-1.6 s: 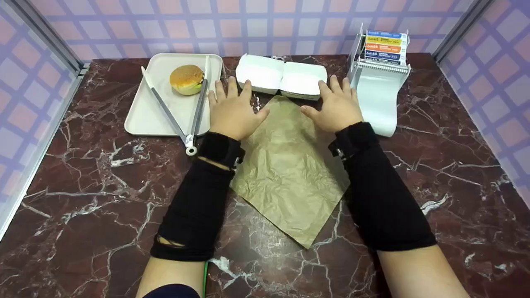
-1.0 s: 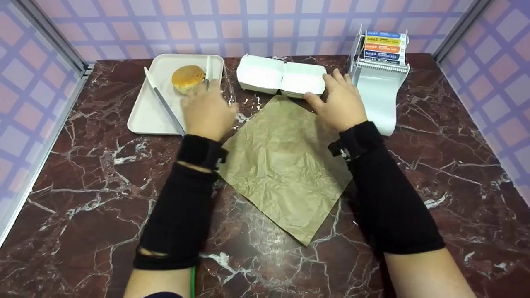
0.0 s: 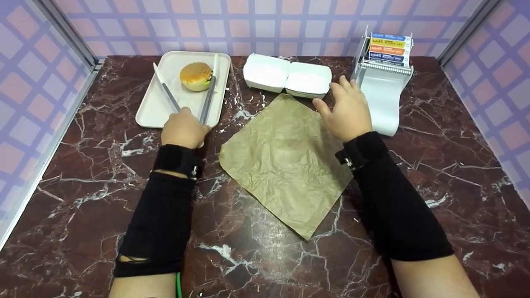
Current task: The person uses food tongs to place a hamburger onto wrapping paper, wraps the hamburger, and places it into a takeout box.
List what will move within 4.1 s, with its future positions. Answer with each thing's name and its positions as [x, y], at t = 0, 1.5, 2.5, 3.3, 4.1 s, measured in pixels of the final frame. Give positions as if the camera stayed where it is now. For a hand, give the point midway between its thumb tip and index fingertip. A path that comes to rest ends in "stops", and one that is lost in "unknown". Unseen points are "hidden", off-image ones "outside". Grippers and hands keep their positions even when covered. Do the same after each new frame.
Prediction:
metal food tongs with white tips: [190, 99] [326, 84] [268, 86] [247, 98] [243, 103]
hamburger: [196, 76] [196, 76] [196, 76] [196, 76] [203, 87]
cream plastic tray: [185, 89] [185, 89] [185, 91] [192, 101] [192, 102]
left hand: [197, 119] [287, 127] [169, 128] [178, 139] [178, 139]
right hand: [320, 90] [288, 101] [288, 111] [269, 110] [263, 117]

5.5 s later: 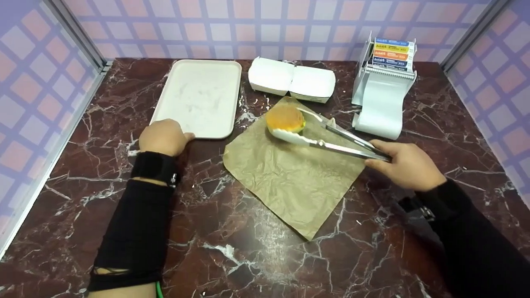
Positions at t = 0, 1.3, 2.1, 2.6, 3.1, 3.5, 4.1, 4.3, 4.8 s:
metal food tongs with white tips: [333, 137] [253, 97] [181, 84] [188, 95] [189, 98] stops
left hand: [184, 135] [280, 126] [180, 99] [183, 106] [182, 105] [216, 112] [234, 140] [233, 134] [235, 139]
right hand: [362, 147] [282, 135] [325, 124] [328, 129] [330, 134] [332, 136] [333, 136] [332, 130] [303, 97]

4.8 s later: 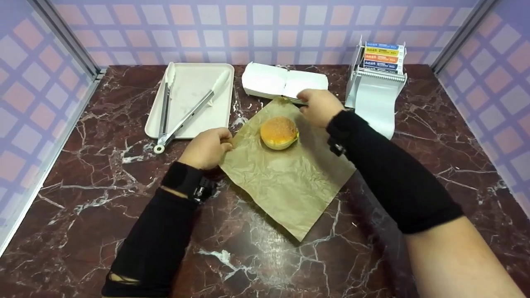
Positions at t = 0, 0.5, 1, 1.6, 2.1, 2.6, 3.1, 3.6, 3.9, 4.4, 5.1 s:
hamburger: [279, 133] [279, 133] [279, 133] [273, 133] [271, 135] [268, 139] [267, 143] [267, 148] [268, 151] [265, 157] hidden
brown wrapping paper: [286, 165] [284, 164] [280, 167] [277, 165] [276, 165] [273, 167] [272, 169] [272, 171] [274, 172] [276, 174] [277, 175]
left hand: [229, 144] [230, 148] [227, 145] [223, 137] [222, 134] [221, 133] [220, 133] [219, 134] [221, 138] [218, 139] [244, 130]
right hand: [297, 101] [285, 99] [280, 100] [281, 93] [273, 102] [267, 102] [260, 118] [261, 133] [261, 140] [264, 159] [273, 173]

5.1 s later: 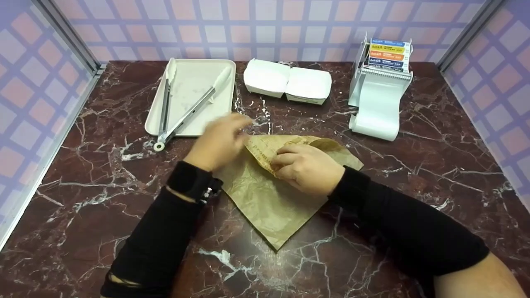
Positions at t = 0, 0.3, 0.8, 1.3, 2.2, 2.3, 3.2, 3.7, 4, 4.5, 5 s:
brown wrapping paper: [279, 175] [280, 174] [287, 170] [288, 170] [289, 171] [289, 171] [290, 171] [290, 171] [288, 168] [287, 165] [289, 155]
left hand: [246, 128] [270, 146] [280, 144] [279, 150] [285, 155] [287, 154] [289, 151] [284, 154] [282, 153] stops
right hand: [275, 172] [281, 170] [293, 155] [305, 149] [314, 148] [310, 151] [294, 147] [295, 155] [296, 196] [299, 203] [301, 160]

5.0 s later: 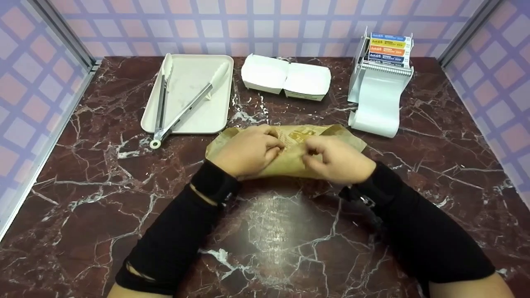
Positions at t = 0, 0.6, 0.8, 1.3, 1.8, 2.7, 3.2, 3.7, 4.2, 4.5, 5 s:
brown wrapping paper: [287, 152] [289, 142] [289, 142] [287, 139] [282, 141] [274, 146] [272, 145] stops
left hand: [279, 146] [271, 148] [271, 140] [269, 133] [273, 127] [255, 133] [256, 137] [253, 139] [247, 141] [245, 145] [223, 139]
right hand: [299, 157] [292, 116] [294, 119] [302, 119] [279, 136] [277, 140] [277, 141] [270, 141] [271, 144] stops

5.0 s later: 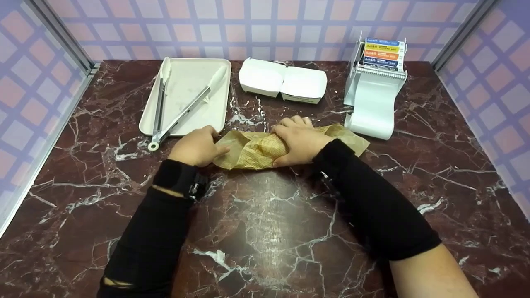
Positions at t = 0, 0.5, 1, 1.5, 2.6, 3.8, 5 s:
brown wrapping paper: [267, 149] [267, 148] [266, 147] [263, 145] [262, 143] [273, 142] [288, 140]
left hand: [221, 142] [212, 148] [211, 139] [214, 126] [239, 106] [261, 113] [281, 126]
right hand: [269, 147] [269, 144] [268, 143] [264, 142] [262, 140] [275, 136] [277, 145]

